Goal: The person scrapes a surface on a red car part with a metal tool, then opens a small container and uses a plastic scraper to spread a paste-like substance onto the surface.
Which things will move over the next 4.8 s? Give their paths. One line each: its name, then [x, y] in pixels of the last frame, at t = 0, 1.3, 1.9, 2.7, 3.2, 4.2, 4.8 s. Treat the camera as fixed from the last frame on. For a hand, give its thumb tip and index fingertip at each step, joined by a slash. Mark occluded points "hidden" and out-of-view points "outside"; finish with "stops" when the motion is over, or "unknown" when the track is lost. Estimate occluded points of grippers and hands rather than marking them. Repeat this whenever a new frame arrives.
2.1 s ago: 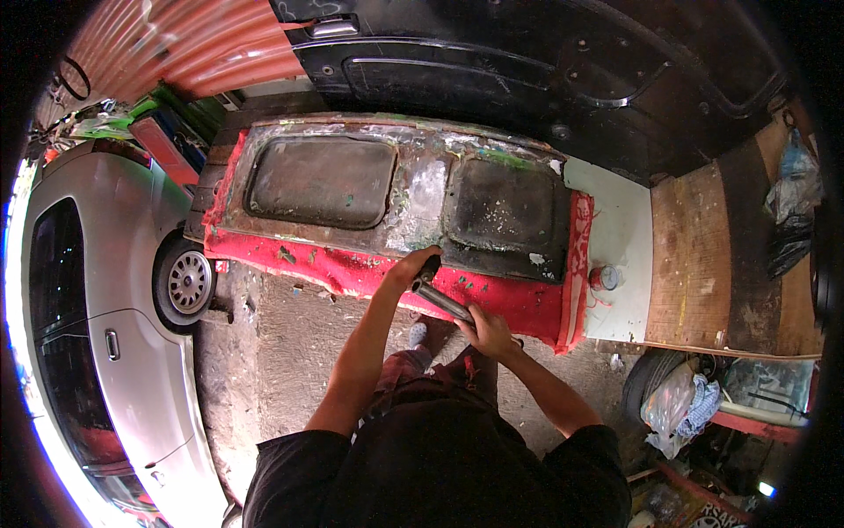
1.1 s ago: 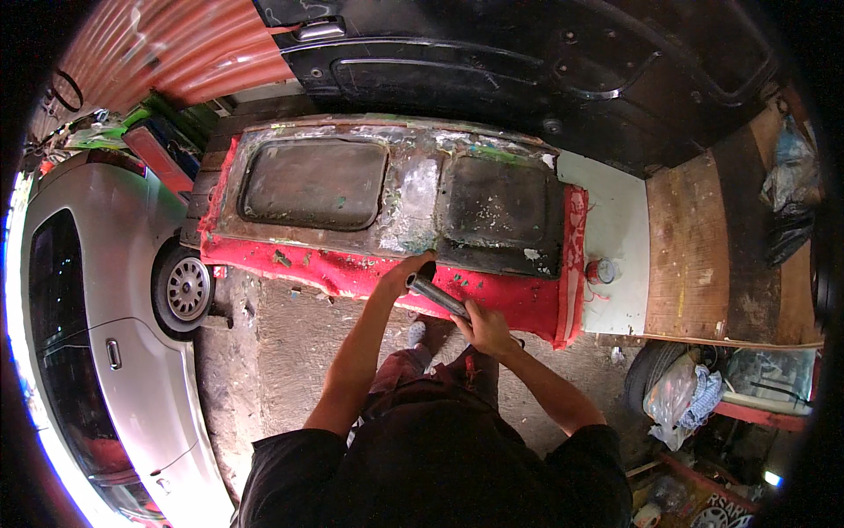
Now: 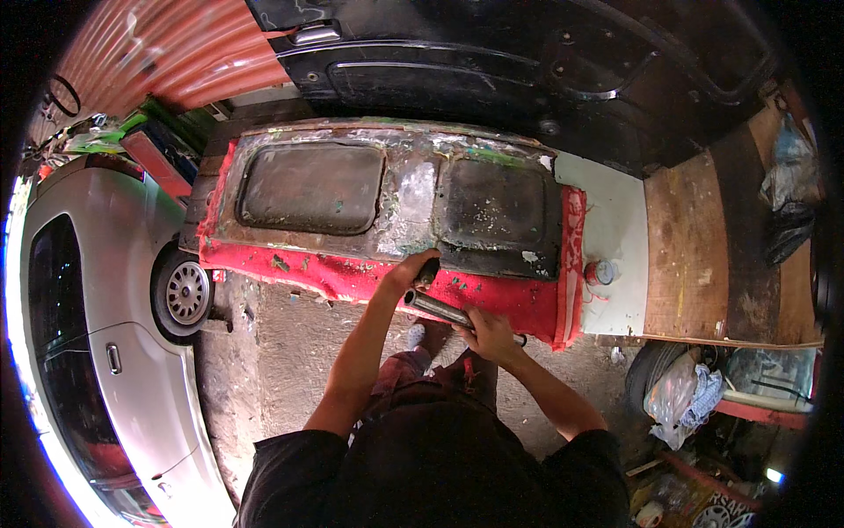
silver metal pipe: [458, 317] [481, 297] [482, 303] [463, 301] [473, 304] [507, 310] [524, 275]
black and yellow screwdriver: [427, 273] [427, 261] [422, 274] [422, 265] [425, 259] [459, 292] [431, 277]
left hand: [439, 251]/[434, 270] [436, 241]/[428, 259] [433, 253]/[425, 272] [433, 245]/[429, 262] [435, 237]/[428, 256] [470, 275]/[469, 284] [442, 272]/[445, 268]
right hand: [455, 329]/[465, 309] [474, 309]/[487, 293] [472, 310]/[487, 298] [459, 314]/[473, 304] [466, 313]/[480, 304] [500, 315]/[509, 310] [520, 280]/[522, 277]

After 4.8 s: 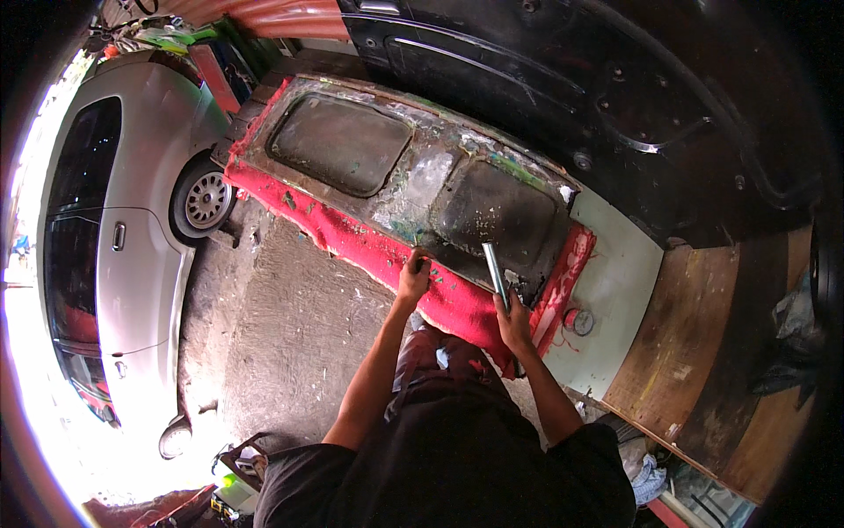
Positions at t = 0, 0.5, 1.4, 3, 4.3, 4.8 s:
silver metal pipe: [502, 294] [501, 290] [492, 287] [502, 262] [512, 258] [505, 207]
black and yellow screwdriver: [417, 261] [449, 278] [429, 268] [441, 215] [427, 173] [440, 150]
left hand: [428, 261]/[433, 258] [455, 284]/[458, 282] [438, 258]/[443, 258] [456, 222]/[457, 221] [441, 171]/[441, 181] [456, 155]/[452, 150]
right hand: [496, 297]/[502, 296] [494, 292]/[498, 291] [485, 287]/[489, 286] [495, 260]/[499, 269] [504, 255]/[506, 259] [497, 202]/[497, 210]

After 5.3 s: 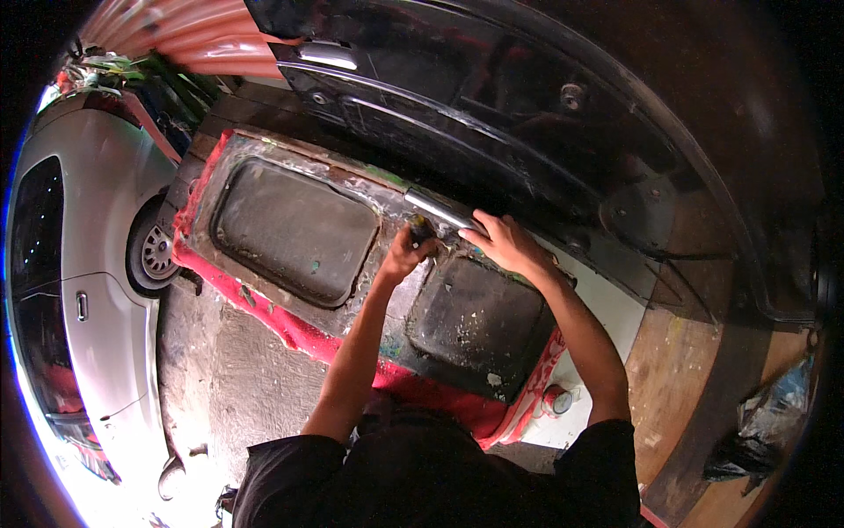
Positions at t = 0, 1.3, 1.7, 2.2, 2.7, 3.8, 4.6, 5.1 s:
silver metal pipe: [480, 228] [480, 205] [473, 208] [481, 216] [499, 201] [485, 203] [487, 209] [495, 216]
left hand: [436, 242]/[431, 231] [445, 249]/[441, 231] [446, 247]/[442, 230] [444, 248]/[442, 223] [445, 243]/[441, 228] [443, 247]/[441, 224] [443, 244]/[442, 223] [441, 259]/[438, 238]
right hand: [463, 233]/[477, 223] [463, 210]/[474, 199] [462, 217]/[475, 207] [466, 219]/[481, 210] [481, 201]/[496, 196] [470, 205]/[483, 199] [471, 212]/[482, 204] [475, 215]/[490, 215]

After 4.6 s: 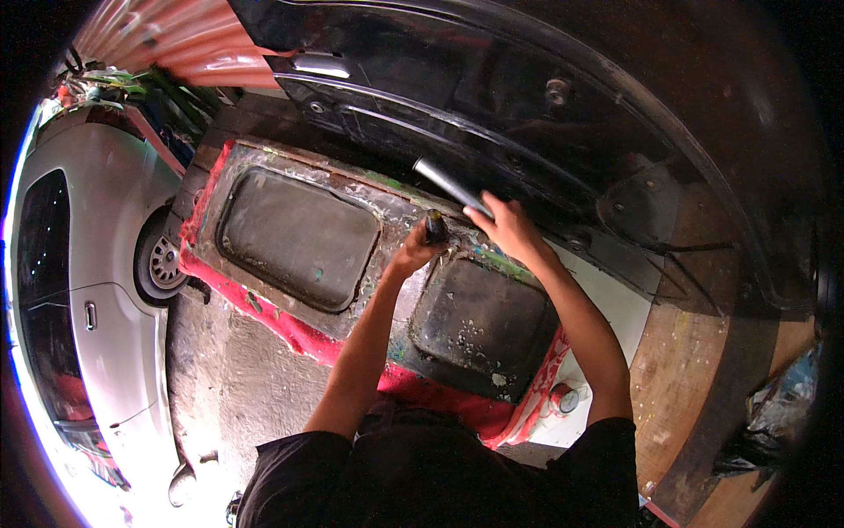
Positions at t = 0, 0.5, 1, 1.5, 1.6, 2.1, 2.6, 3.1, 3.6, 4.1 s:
silver metal pipe: [485, 210] [493, 216] [491, 319] [498, 389] [503, 400] [531, 453] [557, 477] [574, 441] [595, 402] [599, 394]
black and yellow screwdriver: [435, 230] [427, 244] [395, 296] [389, 356] [396, 371] [442, 446] [499, 468] [551, 436] [590, 394] [595, 391]
left hand: [445, 246]/[443, 225] [443, 261]/[439, 241] [399, 298]/[395, 285] [394, 361]/[391, 333] [396, 376]/[395, 348] [441, 442]/[437, 421] [498, 470]/[497, 448] [552, 441]/[552, 422] [587, 400]/[586, 385] [591, 397]/[592, 382]
right hand: [469, 214]/[481, 205] [473, 216]/[488, 216] [480, 316]/[486, 314] [489, 389]/[504, 375] [493, 398]/[504, 386] [521, 448]/[533, 436] [553, 470]/[556, 465] [575, 430]/[578, 429] [592, 392]/[599, 391] [595, 386]/[604, 382]

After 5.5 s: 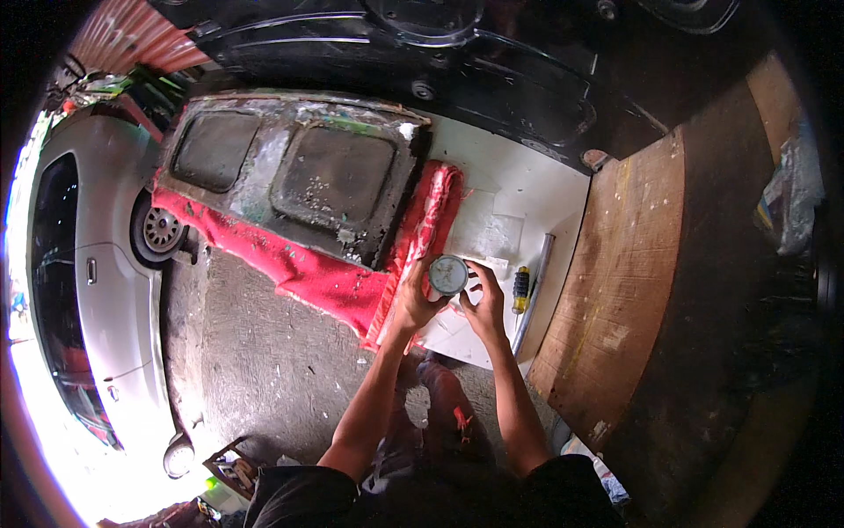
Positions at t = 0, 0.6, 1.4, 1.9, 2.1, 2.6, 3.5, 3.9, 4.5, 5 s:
small red can of paste: [446, 279] [326, 287] [238, 257] [243, 242] [268, 238] [321, 215] [316, 207] stops
round metal can lid: [447, 275] [315, 289] [206, 258] [267, 218] [329, 223] [366, 201] stops
small white plastic scraper: [494, 265] [494, 265] hidden hidden hidden hidden [496, 265] [493, 270] [490, 276] [501, 290]
left hand: [449, 294]/[438, 256] [349, 307]/[308, 260] [263, 271]/[242, 232] [266, 259]/[244, 218] [292, 255]/[270, 214] [341, 231]/[324, 198] [407, 258]/[408, 233] [459, 259]/[442, 243] [460, 261]/[445, 244] [453, 267]/[452, 251]
right hand: [462, 291]/[469, 260] [355, 304]/[343, 259] [224, 256]/[236, 227] [317, 207]/[301, 194] [372, 220]/[363, 213] [394, 211]/[401, 208] [491, 267]/[500, 261] [489, 275]/[515, 260] [492, 281]/[499, 275] [496, 286]/[502, 280]

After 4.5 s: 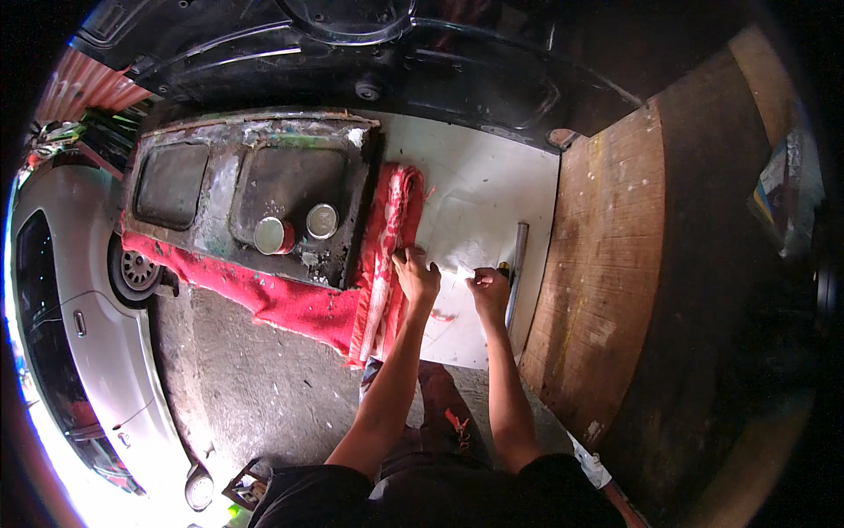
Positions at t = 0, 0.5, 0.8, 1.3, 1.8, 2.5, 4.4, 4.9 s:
clear plastic tray: [455, 235] [453, 246] [443, 242] [354, 264] [204, 318] [186, 284] [143, 250] [142, 251]
small white plastic scraper: [466, 272] [479, 285] [478, 273] [415, 271] [269, 313] [246, 289] [205, 208] [205, 208]
left hand: [431, 263]/[414, 248] [425, 270]/[421, 255] [417, 273]/[414, 256] [346, 306]/[336, 283] [225, 344]/[216, 331] [219, 319]/[202, 306] [169, 272]/[162, 271] [168, 273]/[161, 272]
right hand: [468, 279]/[474, 271] [473, 283]/[479, 276] [472, 277]/[480, 269] [415, 282]/[421, 270] [273, 315]/[275, 305] [253, 294]/[256, 276] [219, 247]/[219, 219] [200, 262]/[196, 232]

